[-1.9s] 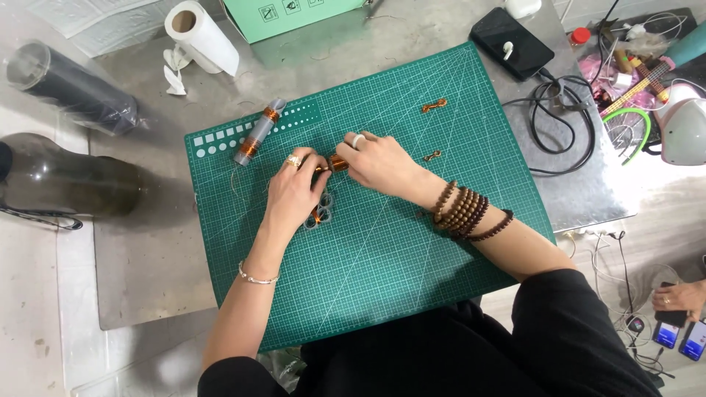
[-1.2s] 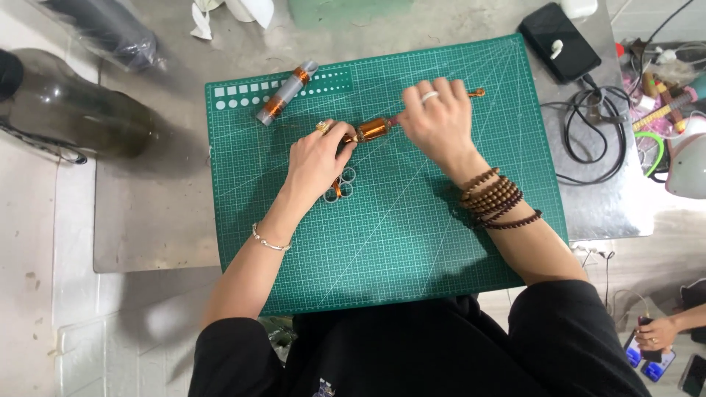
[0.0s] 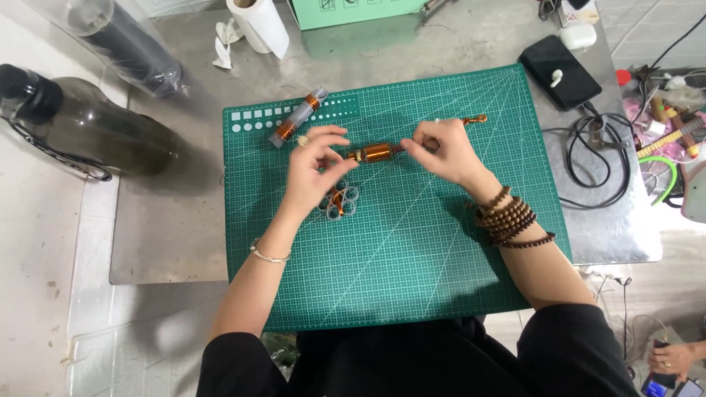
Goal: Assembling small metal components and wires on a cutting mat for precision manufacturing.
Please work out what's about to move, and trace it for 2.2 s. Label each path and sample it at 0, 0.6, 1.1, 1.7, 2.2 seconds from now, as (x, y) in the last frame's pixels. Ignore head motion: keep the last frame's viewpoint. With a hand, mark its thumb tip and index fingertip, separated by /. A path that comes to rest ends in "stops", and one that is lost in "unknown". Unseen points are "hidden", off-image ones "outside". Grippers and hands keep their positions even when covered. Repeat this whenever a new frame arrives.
thin copper wire strand: (395, 148) (407, 134) (406, 141) (388, 167) (316, 145)
left hand: (352, 160)/(347, 143) (138, 127)/(123, 95) (351, 161)/(366, 135) (373, 189)/(373, 188) (247, 123)/(260, 123)
right hand: (404, 141)/(421, 153) (421, 115)/(422, 127) (422, 119)/(410, 115) (411, 124)/(409, 125) (429, 95)/(429, 121)

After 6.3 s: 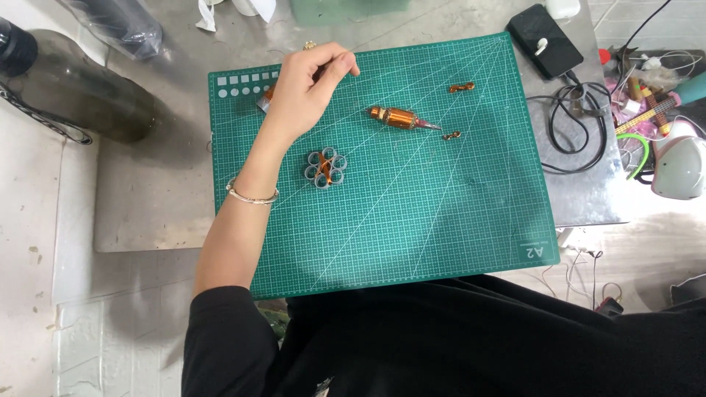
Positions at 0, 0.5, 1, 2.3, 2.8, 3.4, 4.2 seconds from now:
thin copper wire strand: (362, 94) (363, 95) (326, 92) (365, 105) (374, 146) hidden hidden
left hand: (352, 57)/(359, 81) (352, 61)/(358, 83) (209, 37)/(217, 50) (360, 103)/(350, 108) (384, 119)/(378, 112) (384, 112)/(385, 111) (385, 110)/(382, 114)

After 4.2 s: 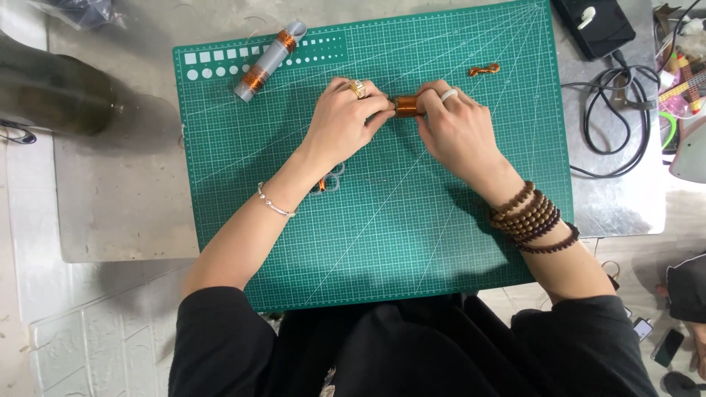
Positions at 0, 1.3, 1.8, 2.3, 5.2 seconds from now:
copper-wound motor armature: (407, 106) (405, 103) (409, 102) (483, 88) (483, 88)
thin copper wire strand: hidden (437, 96) (476, 81) (492, 73) (397, 41)
left hand: (392, 108)/(388, 112) (384, 119)/(383, 106) (380, 124)/(376, 101) (308, 103)/(297, 102) (138, 137)/(145, 149)
right hand: (420, 113)/(425, 111) (470, 81)/(469, 80) (540, 49)/(533, 51) (515, 53)/(533, 62) unknown

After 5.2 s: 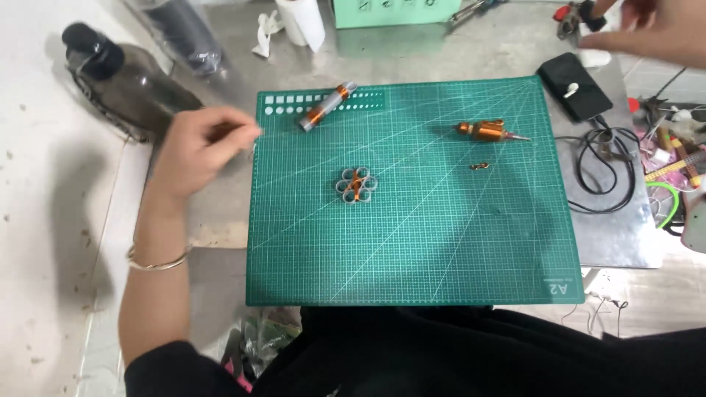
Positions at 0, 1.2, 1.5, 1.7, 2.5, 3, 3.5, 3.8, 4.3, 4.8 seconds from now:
thin copper wire strand: (425, 88) (371, 148) (371, 151) (372, 152) (381, 153) (378, 141) (371, 125) (351, 113) (311, 140) (348, 160)
left hand: (251, 129)/(252, 138) (360, 143)/(370, 141) (359, 148)/(366, 146) (364, 154)/(370, 153) (366, 160)/(385, 163) (371, 143)/(374, 143) (320, 109)/(327, 114) (229, 96)/(232, 95) (213, 138)/(217, 134) (332, 162)/(333, 166)

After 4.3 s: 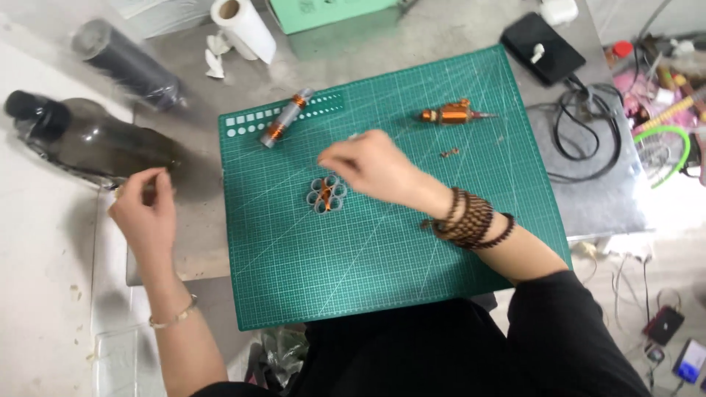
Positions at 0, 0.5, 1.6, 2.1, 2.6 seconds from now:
copper-wound motor armature: (455, 114) (455, 114) (454, 113) (443, 123) (407, 139)
thin copper wire strand: (265, 163) (301, 178) hidden (482, 109) (458, 122)
left hand: (170, 178)/(173, 173) (286, 184)/(288, 187) (421, 135)/(413, 107) (425, 131)/(430, 114) (373, 146)/(373, 146)
right hand: (322, 161)/(315, 162) (313, 178)/(304, 182) (471, 108)/(471, 98) (493, 97)/(487, 109) (496, 103)/(483, 116)

